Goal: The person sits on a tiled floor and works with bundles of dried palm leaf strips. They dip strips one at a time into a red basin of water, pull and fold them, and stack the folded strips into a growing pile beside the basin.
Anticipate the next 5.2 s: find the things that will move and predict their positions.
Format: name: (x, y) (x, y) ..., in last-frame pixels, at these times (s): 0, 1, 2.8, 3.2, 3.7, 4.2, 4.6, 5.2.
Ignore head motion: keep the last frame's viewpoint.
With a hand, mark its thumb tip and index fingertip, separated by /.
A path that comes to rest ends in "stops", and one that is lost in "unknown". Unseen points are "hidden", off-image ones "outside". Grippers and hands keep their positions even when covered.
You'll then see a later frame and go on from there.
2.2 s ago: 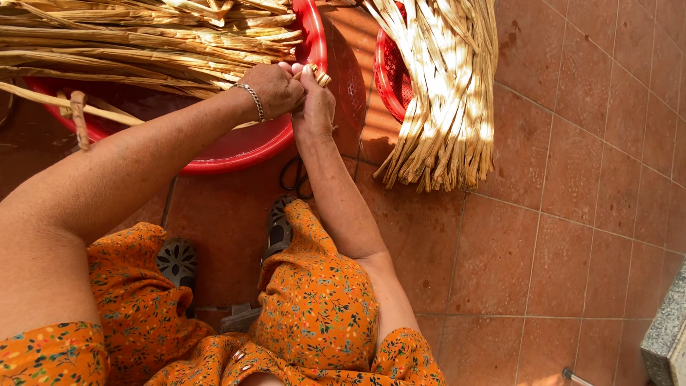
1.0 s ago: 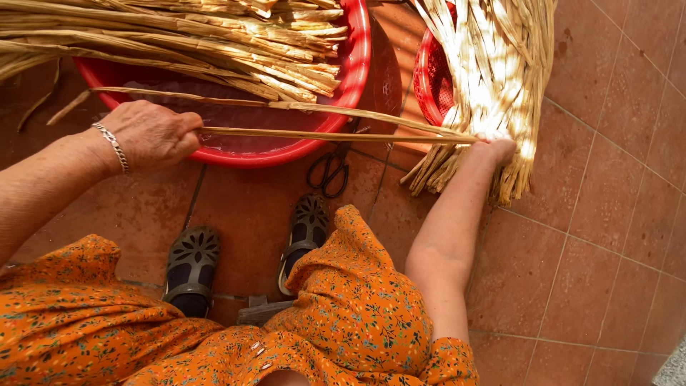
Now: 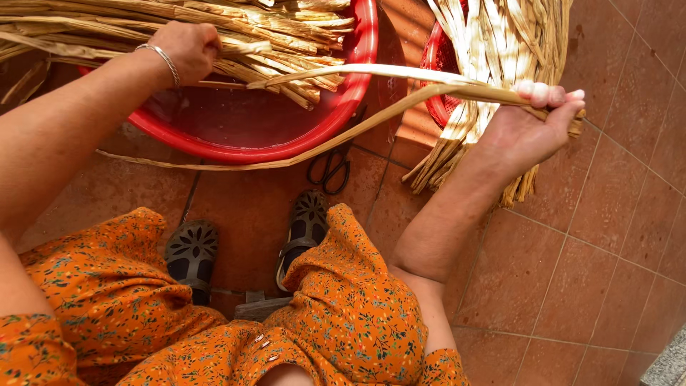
small bunch of dried palm leaf strips: (391, 77) (326, 104) (306, 76) (230, 123) (273, 148) (289, 134) (344, 96) (319, 109)
left hand: (221, 46)/(227, 46) (327, 72)/(323, 100) (218, 80)/(200, 58) (212, 127)/(210, 121) (273, 87)/(269, 84) (343, 86)/(342, 98) (343, 97)/(329, 105) (278, 121)/(267, 123)
right hand: (584, 107)/(569, 96) (401, 42)/(395, 49) unknown

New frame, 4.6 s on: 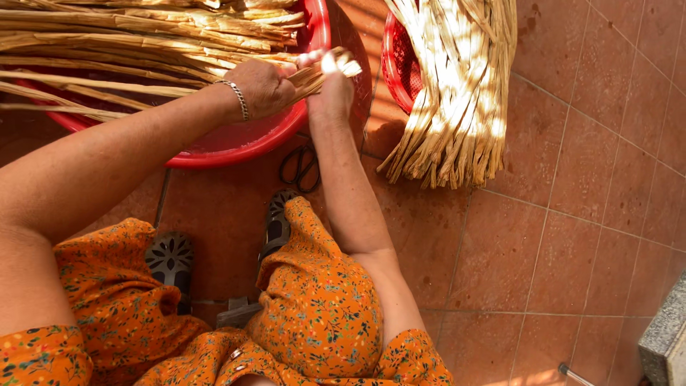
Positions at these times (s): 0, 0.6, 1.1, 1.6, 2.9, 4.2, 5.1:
small bunch of dried palm leaf strips: (295, 86) (273, 102) (265, 105) (290, 114) (256, 135) (280, 104) (251, 142)
left hand: (292, 86)/(280, 97) (227, 118)/(218, 122) (152, 130)/(149, 127) (197, 132)/(206, 92) (286, 81)/(287, 78) (156, 108)/(156, 91) (209, 101)/(214, 90)
right hand: (338, 36)/(328, 34) (400, 69)/(395, 68) (441, 84)/(439, 82) (426, 54)/(418, 46) (299, 72)/(288, 65) (436, 72)/(425, 76) (312, 84)/(304, 85)

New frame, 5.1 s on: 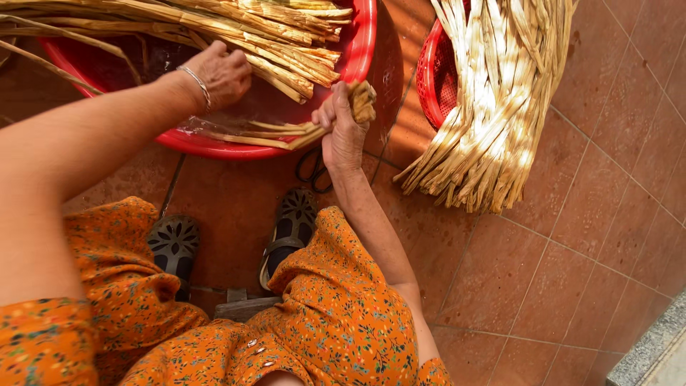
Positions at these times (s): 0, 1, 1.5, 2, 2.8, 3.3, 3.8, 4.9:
small bunch of dried palm leaf strips: (273, 136) (272, 137) (280, 134) (280, 125) (309, 99) (308, 91) (324, 87) (265, 117)
left hand: (236, 87)/(242, 76) (268, 89)/(271, 77) (331, 87)/(326, 94) (334, 69)/(337, 80) (293, 97)/(279, 117) (225, 97)/(232, 105) (149, 84)/(154, 87) (135, 86)/(133, 71)
right hand: (345, 88)/(336, 88) (351, 94)/(338, 90) (343, 81)/(336, 69) (345, 70)/(336, 57) (418, 69)/(409, 71) (473, 96)/(467, 86) (515, 113)/(508, 114) (300, 76)/(293, 78)

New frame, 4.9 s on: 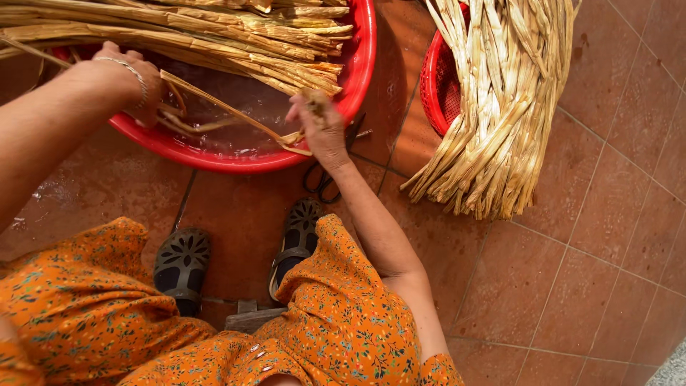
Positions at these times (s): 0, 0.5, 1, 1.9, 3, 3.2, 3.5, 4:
small bunch of dried palm leaf strips: (273, 135) (305, 129) (309, 125) (296, 136) (257, 136) (321, 114) (314, 115) (326, 120)
left hand: (154, 112)/(151, 98) (241, 62)/(262, 57) (250, 81)/(256, 56) (285, 117)/(282, 93) (322, 96)/(313, 119) (309, 112)/(299, 134) (275, 120)/(265, 139) (177, 137)/(179, 140)
right hand: (306, 95)/(300, 97) (405, 97)/(408, 95) (408, 95)/(397, 91) (356, 89)/(357, 84) (358, 52)/(344, 48) (401, 63)/(391, 61) (451, 88)/(443, 91) (492, 128)/(490, 130)

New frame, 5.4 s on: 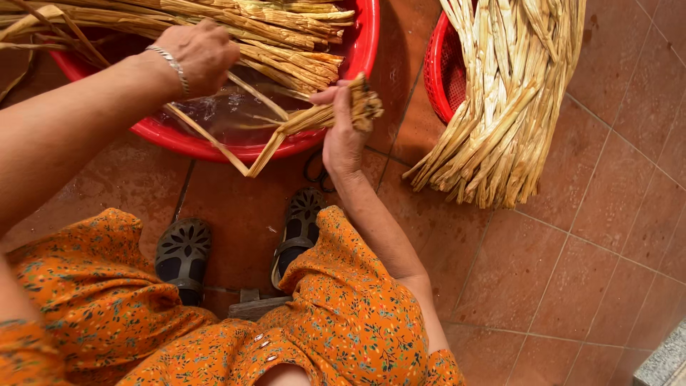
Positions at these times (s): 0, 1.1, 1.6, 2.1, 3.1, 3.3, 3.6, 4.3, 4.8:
small bunch of dried palm leaf strips: (287, 124) (295, 128) (326, 103) (320, 99) (420, 103) (425, 96) (361, 87) (282, 129) (288, 124)
left hand: (218, 66)/(213, 67) (334, 71)/(336, 70) (312, 94)/(300, 100) (251, 102)/(239, 99) (330, 151)/(358, 37) (358, 130)/(366, 76) (235, 101)/(237, 81) (237, 64)/(237, 47) (251, 68)/(250, 67)
right hand: (343, 92)/(335, 88) (342, 70)/(336, 64) (420, 70)/(410, 69) (485, 100)/(474, 94) (644, 99)/(610, 87) outside (683, 66)/(644, 76) (306, 80)/(302, 77) (322, 78)/(313, 72)

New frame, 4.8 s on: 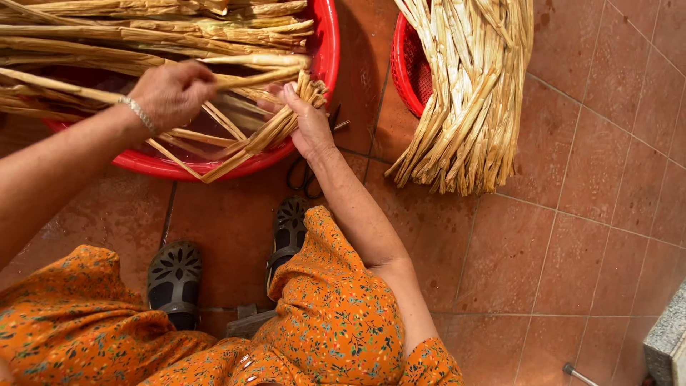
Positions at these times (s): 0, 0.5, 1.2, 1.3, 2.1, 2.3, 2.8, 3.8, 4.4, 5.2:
small bunch of dried palm leaf strips: (263, 134) (261, 130) (254, 118) (260, 109) (273, 87) (294, 80) (293, 94) (294, 106) (265, 130) (264, 140)
left hand: (216, 84)/(217, 83) (274, 80)/(276, 84) (286, 60)/(291, 60) (295, 52)/(302, 46) (292, 59)/(279, 73) (298, 76)/(281, 85) (261, 109)/(249, 114) (128, 127)/(131, 109) (133, 123)/(131, 123) (224, 68)/(219, 71)
right hand: (289, 86)/(280, 81) (287, 84)/(284, 72) (291, 61)/(284, 45) (294, 55)/(289, 39) (331, 23)/(321, 26) (374, 25)/(363, 36) (434, 65)/(423, 70) (474, 102)/(470, 100) (298, 93)/(295, 91) (298, 93)/(295, 90)

